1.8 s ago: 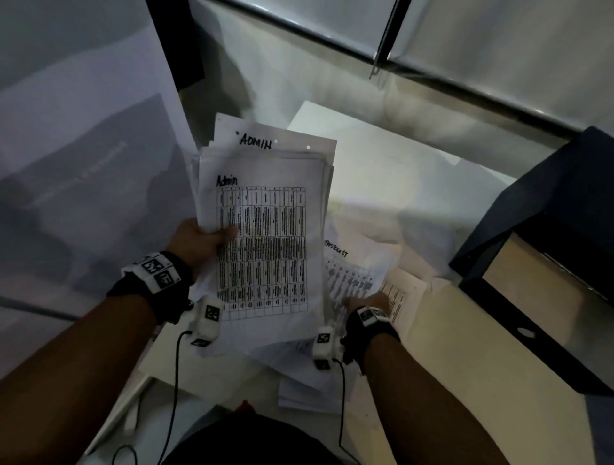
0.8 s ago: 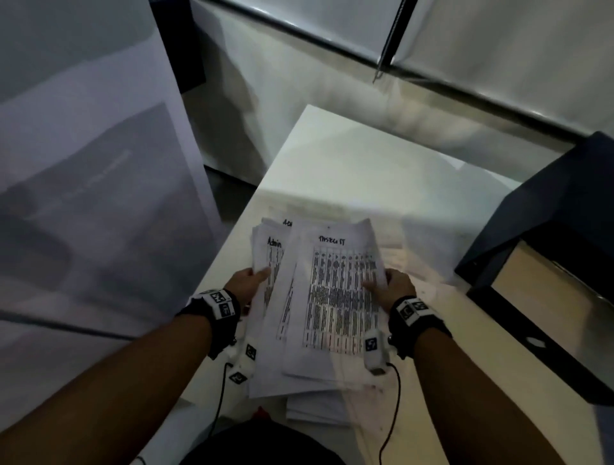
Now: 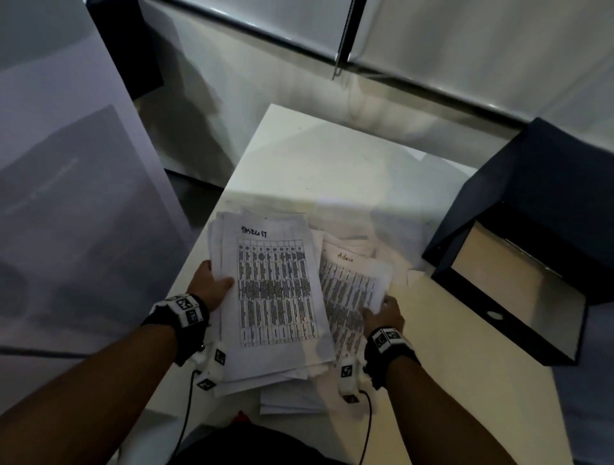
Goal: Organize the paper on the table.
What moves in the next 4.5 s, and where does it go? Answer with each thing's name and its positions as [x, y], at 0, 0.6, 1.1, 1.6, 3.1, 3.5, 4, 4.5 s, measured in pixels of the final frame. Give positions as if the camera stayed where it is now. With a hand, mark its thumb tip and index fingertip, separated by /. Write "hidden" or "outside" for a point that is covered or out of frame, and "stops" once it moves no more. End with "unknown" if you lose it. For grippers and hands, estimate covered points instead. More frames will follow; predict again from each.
stack of printed papers: [272, 299] [272, 298] [270, 299] [257, 335] [276, 292] [286, 269] [316, 196] [312, 231]
printed sheets headed Tasklist: [275, 292] [276, 293] [272, 293] [257, 331] hidden hidden hidden hidden
printed sheets headed Admin: [349, 302] [346, 298] [374, 265] [351, 239] [274, 273] [288, 261] [316, 208] [302, 251]
left hand: [233, 278]/[220, 268] [232, 277]/[218, 267] [230, 278]/[219, 266] [232, 260]/[228, 269] [250, 273]/[215, 252] [257, 262]/[254, 256] [271, 228]/[265, 202] [279, 253]/[275, 217]
right hand: [361, 308]/[384, 302] [351, 306]/[366, 310] [414, 252]/[418, 265] [386, 222]/[397, 233] [316, 279]/[325, 249] [308, 281]/[338, 256] [351, 240]/[362, 226] [391, 192]/[391, 193]

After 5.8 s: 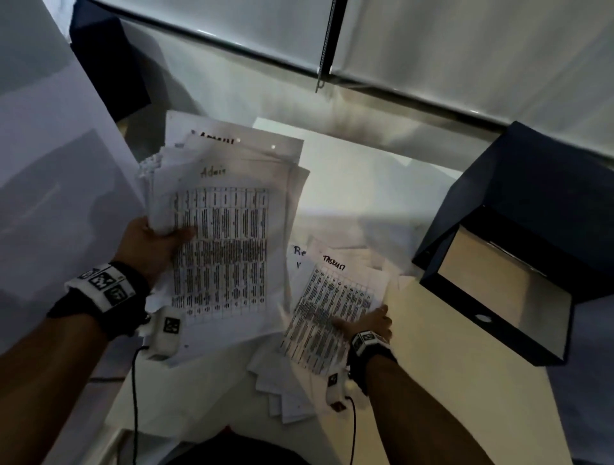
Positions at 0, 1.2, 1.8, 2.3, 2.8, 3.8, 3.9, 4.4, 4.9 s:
stack of printed papers: [223, 244] [252, 326] [275, 312] [269, 314] [263, 321] [291, 309] [292, 309] [291, 303] [292, 309]
printed sheets headed Tasklist: [326, 316] [300, 301] [276, 308] [269, 311] hidden hidden hidden hidden hidden
printed sheets headed HR: hidden hidden [344, 294] [366, 281] [317, 297] [292, 298] [293, 297] [291, 290] [292, 298]
left hand: [195, 228]/[192, 224] [223, 272]/[229, 283] [246, 293]/[221, 281] [240, 297]/[217, 280] [247, 291]/[237, 283] [265, 284]/[233, 273] [263, 281]/[235, 268] [260, 287]/[240, 257] [265, 288]/[243, 279]
right hand: [331, 318]/[386, 306] [344, 290]/[353, 282] [341, 310]/[360, 303] [392, 260]/[403, 257] [348, 288]/[367, 286] [328, 298]/[347, 277] [332, 297]/[351, 277] [325, 275]/[339, 251] [326, 300]/[344, 282]

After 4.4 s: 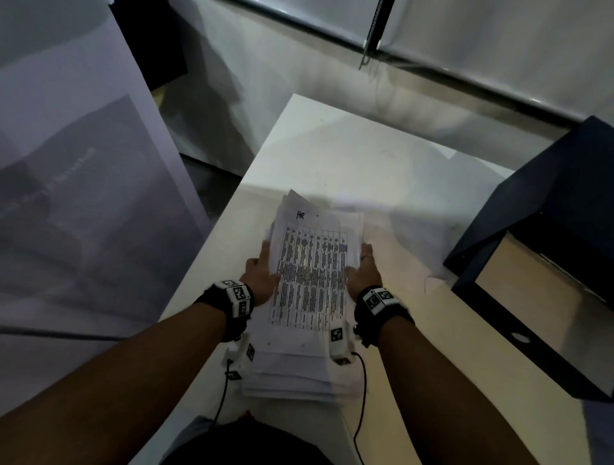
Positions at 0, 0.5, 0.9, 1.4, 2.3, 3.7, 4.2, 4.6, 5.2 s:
stack of printed papers: [309, 292] [309, 299] [310, 296] [304, 320] [301, 316] [309, 321] [352, 219] [357, 243] [355, 239]
printed sheets headed HR: [311, 280] [311, 287] [313, 289] [305, 312] [304, 303] [310, 317] [347, 240] [349, 264] hidden
left hand: [279, 272]/[262, 240] [285, 274]/[263, 262] [282, 287]/[277, 268] [275, 282]/[258, 257] [274, 277]/[251, 255] [287, 291]/[268, 280] [300, 223]/[299, 197] [325, 227]/[301, 184] [327, 210]/[305, 185]
right hand: [348, 268]/[365, 245] [346, 294]/[367, 277] [375, 278]/[382, 270] [367, 284]/[364, 289] [361, 279]/[367, 277] [353, 293]/[382, 277] [411, 239]/[420, 231] [403, 241]/[427, 218] [438, 206]/[462, 194]

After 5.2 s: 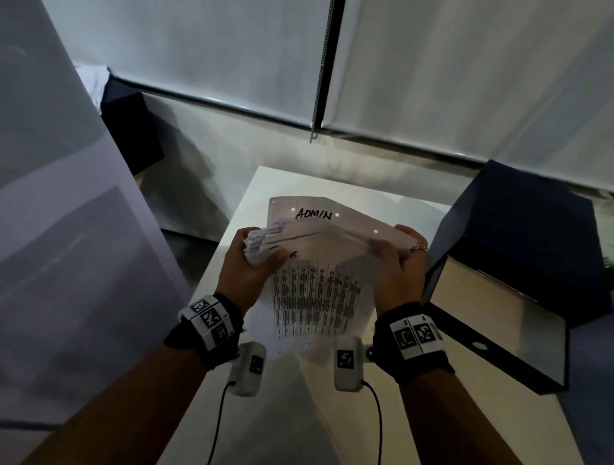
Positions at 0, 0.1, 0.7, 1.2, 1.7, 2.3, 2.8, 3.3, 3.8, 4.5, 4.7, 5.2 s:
stack of printed papers: [319, 276] [318, 275] [350, 287] [352, 276] [351, 285] [351, 284] [348, 285] [346, 287] [343, 284] [337, 289] stops
left hand: [291, 254]/[273, 238] [292, 260]/[274, 239] [325, 267]/[301, 238] [316, 249]/[314, 241] [309, 242]/[298, 235] [327, 261]/[305, 236] [322, 258]/[312, 235] [318, 257]/[312, 238] [314, 253]/[309, 240] [317, 260]/[311, 243] [308, 253]/[303, 240] [313, 265]/[302, 243]
right hand: [377, 240]/[393, 229] [371, 252]/[395, 235] [388, 286]/[410, 266] [391, 271]/[399, 263] [450, 265]/[419, 281] [432, 280]/[436, 278] [431, 277]/[432, 281] [419, 283]/[424, 284] [390, 284]/[404, 262] [361, 240]/[363, 232] [381, 254]/[438, 222] [374, 287]/[390, 268]

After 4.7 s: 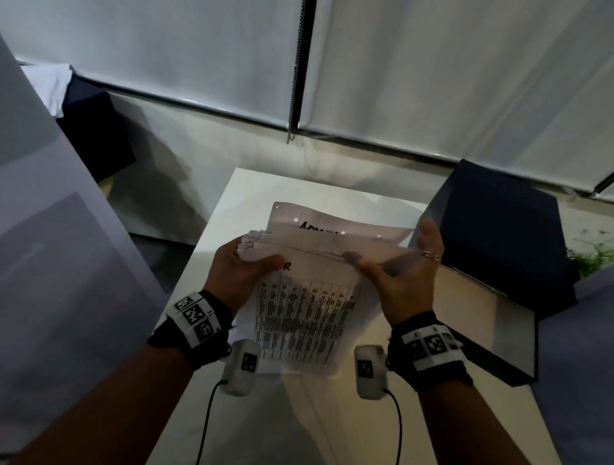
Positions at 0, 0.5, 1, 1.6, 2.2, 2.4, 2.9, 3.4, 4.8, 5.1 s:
stack of printed papers: [312, 292] [314, 296] [319, 283] [316, 268] [316, 282] [315, 281] [317, 281] [313, 281] [317, 288] [319, 287]
left hand: [280, 258]/[275, 245] [287, 271]/[275, 249] [291, 256]/[282, 243] [282, 254]/[270, 237] [284, 236]/[254, 221] [269, 227]/[252, 216] [282, 212]/[264, 205] [289, 265]/[262, 219] [295, 276]/[285, 248] [281, 238]/[273, 236]
right hand: [354, 258]/[410, 224] [348, 290]/[364, 271] [361, 266]/[373, 259] [353, 277]/[363, 268] [349, 292]/[362, 271] [345, 292]/[357, 274] [345, 292]/[357, 273] [347, 289]/[358, 267] [353, 290]/[386, 259] [376, 273]/[390, 263]

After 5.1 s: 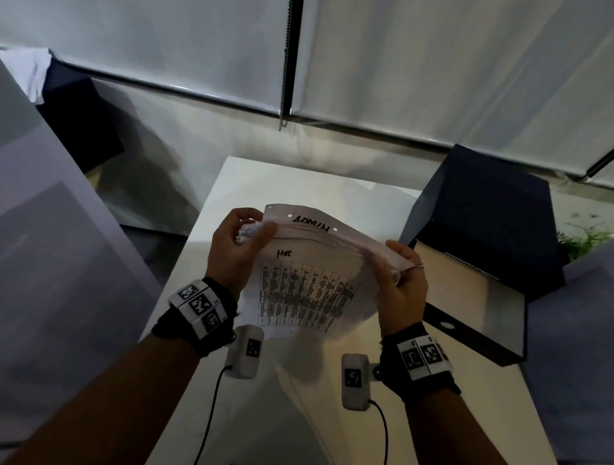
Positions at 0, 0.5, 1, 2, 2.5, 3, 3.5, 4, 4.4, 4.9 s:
left hand: [273, 224]/[265, 223] [260, 214]/[267, 223] [265, 211]/[272, 218] [287, 267]/[283, 253] [291, 267]/[282, 245] [288, 265]/[281, 244] [289, 263]/[279, 236] [283, 252]/[261, 223] [283, 238]/[272, 222] [282, 240]/[266, 227]
right hand: [369, 259]/[383, 248] [398, 255]/[379, 254] [347, 282]/[370, 259] [357, 268]/[369, 260] [389, 215]/[386, 239] [386, 222]/[386, 234] [377, 219]/[385, 231] [347, 255]/[381, 230] [356, 269]/[366, 259] [349, 276]/[366, 261]

